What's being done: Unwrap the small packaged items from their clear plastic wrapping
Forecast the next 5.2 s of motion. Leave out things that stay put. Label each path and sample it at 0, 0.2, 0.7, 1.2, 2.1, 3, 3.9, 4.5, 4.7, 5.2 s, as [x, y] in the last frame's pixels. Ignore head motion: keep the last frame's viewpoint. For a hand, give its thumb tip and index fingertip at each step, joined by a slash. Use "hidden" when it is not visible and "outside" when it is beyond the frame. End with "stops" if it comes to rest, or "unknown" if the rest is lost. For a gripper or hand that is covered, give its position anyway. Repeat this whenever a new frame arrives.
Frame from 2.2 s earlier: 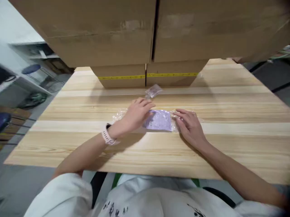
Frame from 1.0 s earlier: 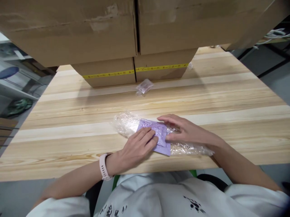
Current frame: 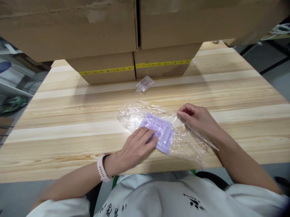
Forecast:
purple sachets: [157, 133] [158, 132] [164, 139] [161, 139] [155, 129] [151, 125] [176, 109] [182, 103] [181, 104] [162, 128]
clear plastic wrap for sachets: [165, 131] [167, 131] [169, 131] [169, 127] [170, 122] [161, 118] [157, 122] [159, 131] [156, 129] [154, 127]
left hand: [150, 141]/[158, 138] [150, 143]/[157, 140] [166, 133]/[172, 124] [160, 138]/[166, 141] [151, 113]/[156, 113] [138, 118]/[142, 109] [158, 144]/[160, 119] [157, 163]/[167, 165] [137, 106]/[131, 104] [130, 100]/[127, 102]
right hand: [177, 113]/[179, 117] [182, 108]/[179, 107] [175, 112]/[173, 111] [185, 105]/[182, 105] [162, 126]/[159, 111] [160, 130]/[158, 120] [176, 114]/[173, 109] [179, 106]/[180, 103] [179, 107]/[180, 103] [164, 133]/[161, 129]

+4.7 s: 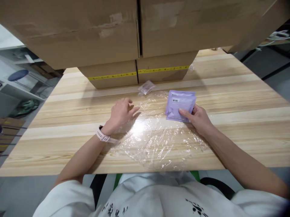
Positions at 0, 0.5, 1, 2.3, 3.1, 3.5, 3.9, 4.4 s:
purple sachets: [180, 106] [162, 128] [161, 129] [174, 120] [170, 129] [168, 123] [170, 125] [164, 117]
clear plastic wrap for sachets: [156, 130] [155, 128] [155, 126] [157, 126] [150, 122] [154, 128] [151, 128] [155, 122]
left hand: [138, 108]/[134, 106] [132, 102]/[130, 104] [123, 97]/[122, 98] [151, 131]/[154, 123] [153, 98]/[152, 104] [169, 126]/[168, 108] [167, 122]/[163, 108] [162, 115]/[154, 104]
right hand: [178, 109]/[179, 105] [164, 133]/[162, 130] [164, 133]/[162, 130] [179, 123]/[172, 119] [173, 132]/[164, 125] [171, 127]/[167, 118] [184, 117]/[184, 110] [185, 118]/[165, 108]

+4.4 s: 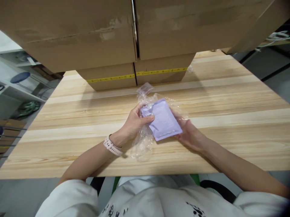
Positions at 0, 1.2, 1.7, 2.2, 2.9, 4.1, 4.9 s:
clear plastic wrap for sachets: [152, 125] [193, 65] hidden hidden hidden hidden hidden
small red and white box: [145, 90] [145, 90] [145, 90] [145, 90] [150, 96] hidden [151, 114]
clear plastic wrap for small box: [145, 91] [145, 91] [145, 91] [145, 91] [149, 97] [151, 105] [153, 116]
left hand: [159, 118]/[152, 107] [185, 111]/[186, 105] [185, 114]/[189, 108] [185, 114]/[189, 110] [151, 94]/[146, 88] unknown
right hand: [182, 121]/[162, 110] [202, 45]/[203, 42] unknown

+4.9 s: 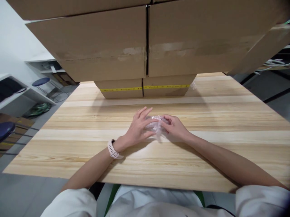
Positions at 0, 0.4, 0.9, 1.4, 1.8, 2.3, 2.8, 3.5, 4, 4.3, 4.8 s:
small red and white box: [155, 124] [154, 124] [154, 123] [154, 120] [152, 117] [152, 115] [152, 120] [152, 122] [153, 134] [153, 137] [154, 139]
clear plastic wrap for small box: [157, 126] [147, 122] [150, 122] [152, 119] [151, 117] [151, 115] [150, 120] [147, 122] [148, 126] [147, 127] [150, 128]
left hand: [155, 132]/[156, 119] [130, 118]/[126, 111] [127, 117]/[123, 116] [124, 117]/[121, 115] [126, 117]/[125, 112] [125, 114]/[121, 117] [130, 112]/[132, 113] [151, 126]/[149, 119] [150, 142]/[150, 138] [151, 140]/[152, 137] [145, 145]/[150, 127]
right hand: [158, 122]/[158, 124] [164, 123]/[167, 123] [170, 122]/[175, 121] [177, 115]/[179, 117] [175, 113]/[177, 112] [175, 113]/[177, 115] [164, 113]/[162, 112] [156, 127]/[153, 119] [159, 122]/[156, 117] [159, 120]/[157, 118] [163, 140]/[167, 137]

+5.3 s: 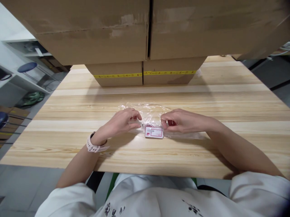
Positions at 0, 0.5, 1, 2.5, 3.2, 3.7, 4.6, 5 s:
small red and white box: [154, 132] [154, 136] [153, 139] [151, 135] [152, 132] [155, 126] [169, 110] [149, 123]
clear plastic wrap for small box: [151, 120] [151, 122] [163, 132] [152, 138] [153, 131] [153, 131] [153, 131] [144, 125]
left hand: [141, 125]/[141, 121] [150, 136]/[151, 131] [145, 136]/[152, 137] [125, 153]/[124, 165] [146, 147]/[153, 122] unknown
right hand: [167, 130]/[169, 131] [167, 140]/[170, 141] [162, 122]/[159, 119] [150, 144]/[143, 140] [153, 142]/[148, 138] [157, 133]/[146, 121] [169, 113]/[160, 95] [152, 127]/[145, 122]

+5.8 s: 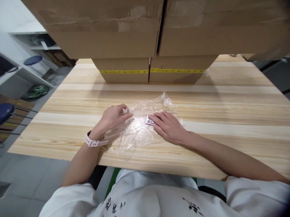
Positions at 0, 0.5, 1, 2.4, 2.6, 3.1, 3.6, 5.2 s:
small red and white box: [152, 121] [155, 121] [155, 119] hidden hidden [212, 80] stops
clear plastic wrap for small box: [144, 124] [156, 114] [153, 118] [221, 90] [217, 81] [216, 79] [219, 78] [219, 78]
left hand: [133, 115]/[129, 113] [141, 115]/[143, 95] [154, 118]/[153, 112] [147, 120]/[151, 114] [148, 121]/[155, 118] [147, 124]/[155, 122] [135, 108]/[133, 106] [95, 77]/[96, 74]
right hand: [154, 127]/[148, 117] [153, 127]/[149, 119] [155, 125]/[150, 120] [212, 86]/[214, 83] [209, 76]/[215, 72] [223, 77]/[226, 72] [137, 107]/[133, 106] [93, 96]/[96, 90]

